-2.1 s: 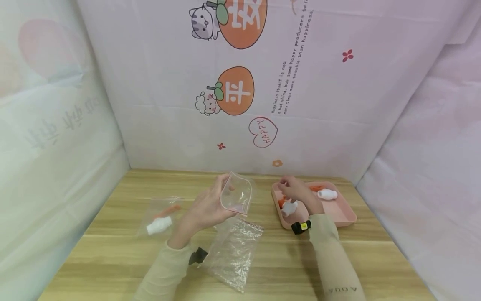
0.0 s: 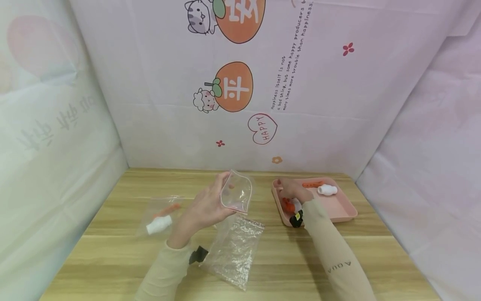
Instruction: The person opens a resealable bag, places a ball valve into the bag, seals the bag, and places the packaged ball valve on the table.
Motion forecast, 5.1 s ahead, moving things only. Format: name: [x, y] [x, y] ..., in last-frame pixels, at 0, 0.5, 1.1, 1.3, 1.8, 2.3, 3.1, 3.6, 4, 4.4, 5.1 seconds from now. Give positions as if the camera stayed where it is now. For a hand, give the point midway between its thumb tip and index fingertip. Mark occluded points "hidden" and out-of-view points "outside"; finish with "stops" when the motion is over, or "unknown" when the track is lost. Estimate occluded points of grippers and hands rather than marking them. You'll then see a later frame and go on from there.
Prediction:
white ball valve with orange handle: [291, 204] [293, 205] [294, 206] [295, 206] [297, 207] [298, 206] [294, 190] [287, 178] [279, 171] [269, 170] [242, 183]
right hand: [282, 189] [286, 188] [291, 188] [293, 186] [299, 188] [303, 186] [304, 170] [299, 159] [292, 151] [280, 148] [253, 160]

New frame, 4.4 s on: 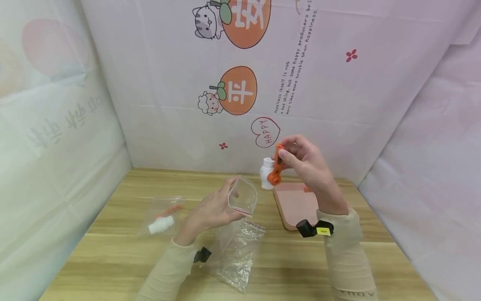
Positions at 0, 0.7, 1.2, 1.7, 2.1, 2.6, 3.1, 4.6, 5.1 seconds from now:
white ball valve with orange handle: [272, 172] [246, 184] [243, 188] [240, 192] [240, 193] [237, 194] [236, 196] [234, 203] [233, 209]
clear resealable bag with red zip line: [240, 207] [238, 209] [238, 209] [237, 209] [237, 210] [236, 209] [236, 210] [233, 215] [231, 214]
right hand: [283, 151] [256, 162] [251, 167] [244, 175] [243, 176] [241, 179] [242, 189] [253, 194] [252, 201]

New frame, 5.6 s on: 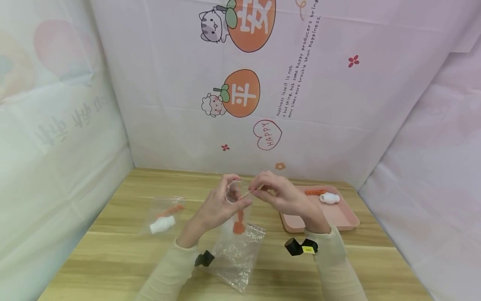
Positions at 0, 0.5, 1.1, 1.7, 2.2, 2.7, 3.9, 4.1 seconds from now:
white ball valve with orange handle: [234, 224] [243, 223] [246, 222] [260, 225] [261, 228] [251, 224] [235, 221] [234, 222]
clear resealable bag with red zip line: [235, 214] [241, 213] [245, 210] [256, 212] [257, 215] [254, 216] [246, 215] [244, 217]
left hand: [250, 192] [247, 188] [242, 182] [243, 183] [243, 193] stops
right hand: [257, 194] [262, 189] [270, 182] [280, 182] [285, 187] [293, 193] [287, 194] [279, 194]

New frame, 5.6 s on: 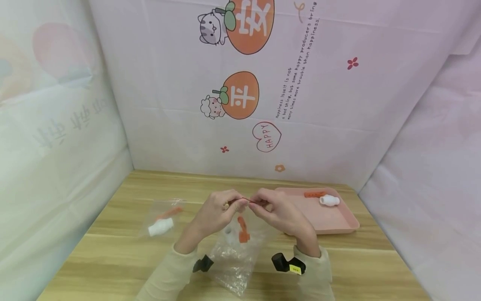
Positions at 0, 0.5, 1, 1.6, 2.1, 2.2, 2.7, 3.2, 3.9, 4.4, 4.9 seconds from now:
left hand: [251, 206] [252, 207] [254, 207] [253, 207] [253, 208] [252, 208] [249, 206] [246, 204] [243, 202] [241, 202] [238, 200]

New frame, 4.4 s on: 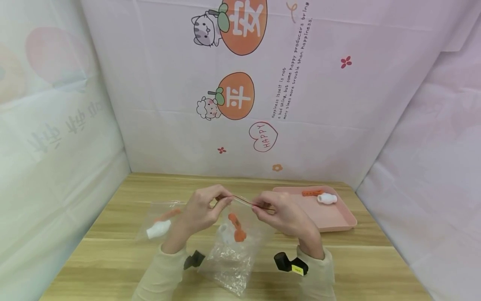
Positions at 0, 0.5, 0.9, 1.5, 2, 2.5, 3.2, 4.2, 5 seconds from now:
white ball valve with orange handle: [234, 232] [232, 229] [230, 229] [229, 228] [228, 227] [226, 226] [225, 225] [222, 223] [220, 223]
clear resealable bag with red zip line: [239, 227] [238, 225] [237, 225] [236, 225] [236, 224] [234, 223] [234, 222] stops
left hand: [237, 201] [235, 200] [233, 199] [230, 198] [229, 197] [227, 195] [224, 193] [219, 191] [217, 190]
right hand: [258, 210] [258, 210] [260, 210] [261, 210] [262, 210] [263, 210] [264, 210] stops

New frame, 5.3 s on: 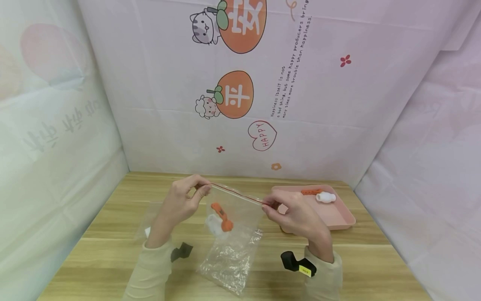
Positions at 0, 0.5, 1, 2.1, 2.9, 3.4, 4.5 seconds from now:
white ball valve with orange handle: [219, 222] [220, 221] [215, 225] [194, 227] [191, 221] [191, 220] [193, 217]
clear resealable bag with red zip line: [231, 219] [232, 219] [228, 221] [198, 219] [198, 210] [198, 206] [198, 210]
left hand: [215, 189] [214, 189] [208, 194] [180, 200] [183, 185] stops
right hand: [267, 209] [269, 208] [263, 205] [228, 204] [225, 189] [225, 185] [230, 193]

